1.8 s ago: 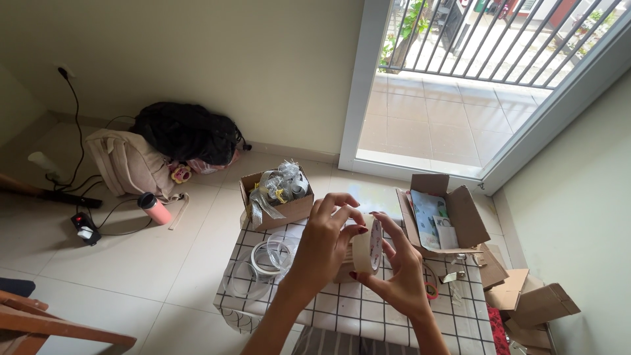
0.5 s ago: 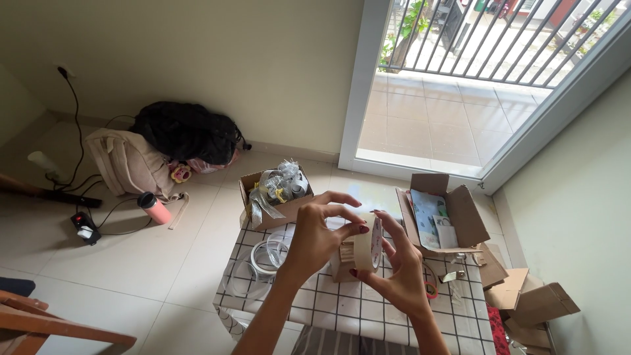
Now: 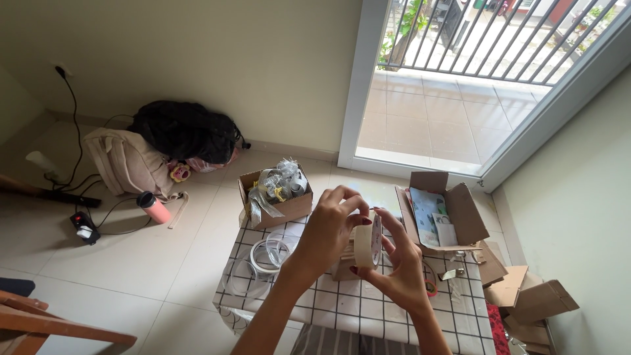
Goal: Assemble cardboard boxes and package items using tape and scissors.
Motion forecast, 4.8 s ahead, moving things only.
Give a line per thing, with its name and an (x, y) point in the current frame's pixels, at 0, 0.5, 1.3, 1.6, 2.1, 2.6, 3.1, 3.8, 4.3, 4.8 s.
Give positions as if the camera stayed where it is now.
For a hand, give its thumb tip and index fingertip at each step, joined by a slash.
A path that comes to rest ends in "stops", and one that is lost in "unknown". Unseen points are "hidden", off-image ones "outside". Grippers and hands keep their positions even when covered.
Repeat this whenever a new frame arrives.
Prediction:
left hand: (363, 219)/(365, 213) (358, 213)/(360, 202) (366, 220)/(364, 215) (363, 218)/(362, 213) (367, 225)/(367, 215) (361, 219)/(365, 219) (363, 218)/(361, 213) (356, 222)/(365, 220) (359, 210)/(363, 196) (367, 221)/(366, 219)

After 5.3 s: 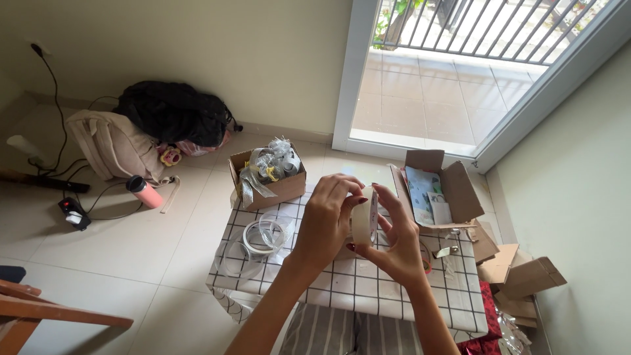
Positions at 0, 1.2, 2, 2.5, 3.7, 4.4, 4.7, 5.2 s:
roll of clear tape: (364, 218) (380, 206) (378, 208) (369, 208) (371, 208) (371, 204) (375, 200) (372, 205)
left hand: (363, 196)/(364, 192) (342, 194)/(341, 192) (343, 203)/(342, 206) (332, 211)/(333, 212) (337, 212)/(337, 214) (330, 206)/(334, 211) stops
right hand: (347, 247)/(374, 186) (386, 221)/(399, 179) (378, 217)/(393, 184) (375, 212)/(375, 188) (361, 214)/(391, 189) (357, 207)/(392, 180) (359, 206)/(395, 180) (351, 210)/(394, 184)

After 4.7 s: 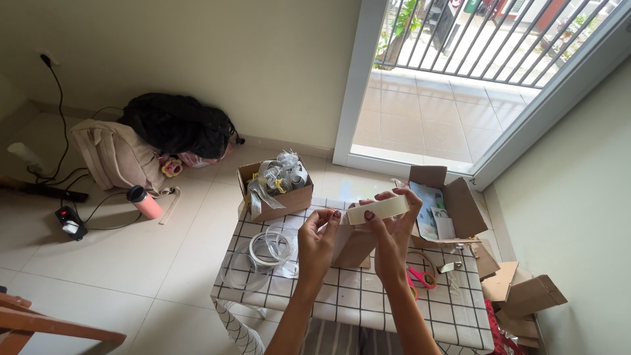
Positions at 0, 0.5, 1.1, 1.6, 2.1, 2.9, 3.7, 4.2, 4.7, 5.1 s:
left hand: (336, 213)/(339, 218) (336, 211)/(337, 215) (336, 214)/(337, 217) (345, 216)/(334, 217) (329, 216)/(319, 217) (341, 217)/(323, 219) (343, 217)/(325, 217) (346, 222)/(332, 221) (348, 213)/(346, 213) (362, 249)/(351, 206)
right hand: (364, 213)/(398, 189) (356, 218)/(397, 194) (358, 220)/(394, 196) (365, 220)/(400, 198) (367, 219)/(403, 196) (358, 221)/(409, 193) stops

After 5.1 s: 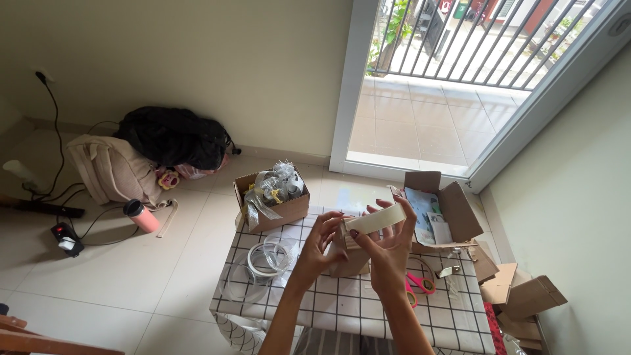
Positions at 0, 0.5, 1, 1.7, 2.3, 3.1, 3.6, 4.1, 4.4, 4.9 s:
left hand: (353, 258)/(341, 215) (365, 258)/(352, 215) (367, 257)/(353, 232) (372, 265)/(361, 224) (365, 271)/(354, 228) (363, 274)/(354, 236) (362, 275)/(356, 238) (367, 282)/(354, 235) (366, 281)/(354, 233) (369, 281)/(361, 237)
right hand: (352, 235)/(397, 198) (352, 243)/(386, 196) (359, 240)/(387, 192) (356, 246)/(390, 194) (362, 232)/(389, 190) (360, 230)/(386, 192) (361, 232)/(378, 199) (370, 230)/(370, 201) (374, 258)/(388, 232) (409, 303)/(416, 287)

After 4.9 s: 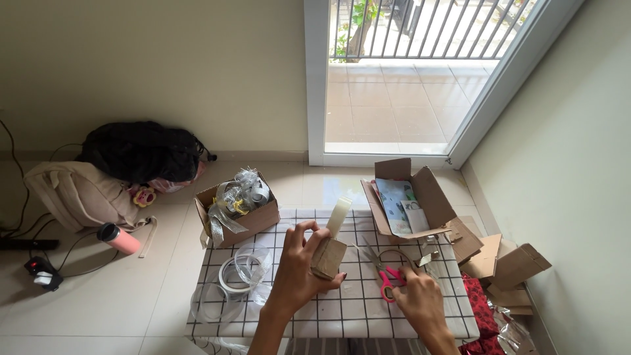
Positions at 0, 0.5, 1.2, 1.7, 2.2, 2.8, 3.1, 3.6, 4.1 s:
pink-handled scissors: (385, 275) (385, 269) (388, 267) (373, 259) (365, 262) (367, 264) (368, 263) (370, 264) (376, 265)
left hand: (344, 277)/(331, 234) (343, 279)/(324, 228) (341, 283)/(315, 232) (342, 286)/(315, 231) (349, 298)/(324, 226) (353, 302)/(331, 231) (352, 302)/(329, 230) (353, 301)/(326, 228) (350, 294)/(320, 224)
right hand: (392, 290)/(398, 273) (387, 288)/(391, 267) (405, 280)/(384, 281) (393, 274)/(371, 276) (385, 273)/(362, 277) (386, 273)/(367, 280) (386, 270)/(368, 278) (387, 276)/(377, 280) (392, 279)/(380, 282)

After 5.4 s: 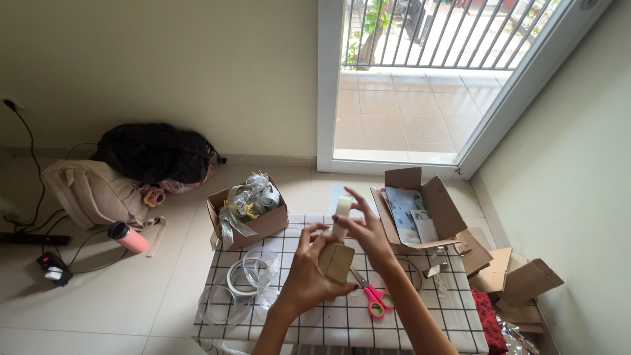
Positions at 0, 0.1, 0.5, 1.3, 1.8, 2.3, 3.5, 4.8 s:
roll of clear tape: (342, 216) (344, 217) (352, 229) (374, 261) (374, 261) (374, 261) (374, 261) hidden
small oblong cardboard box: (336, 264) (335, 261) (328, 251) (325, 256) (337, 257) (348, 247) (345, 238) (342, 241)
left hand: (358, 287)/(338, 242) (357, 283)/(337, 239) (354, 261)/(333, 221) (327, 230)/(308, 213) (303, 215)/(303, 211) (303, 228)/(321, 240) (359, 234)/(327, 213) (331, 240)/(332, 235)
right hand: (336, 219)/(345, 188) (339, 213)/(349, 185) (341, 250)/(335, 218) (335, 283)/(328, 231) (358, 268)/(342, 228) (371, 236)/(364, 233) (359, 207)/(348, 203) (349, 230)/(348, 230)

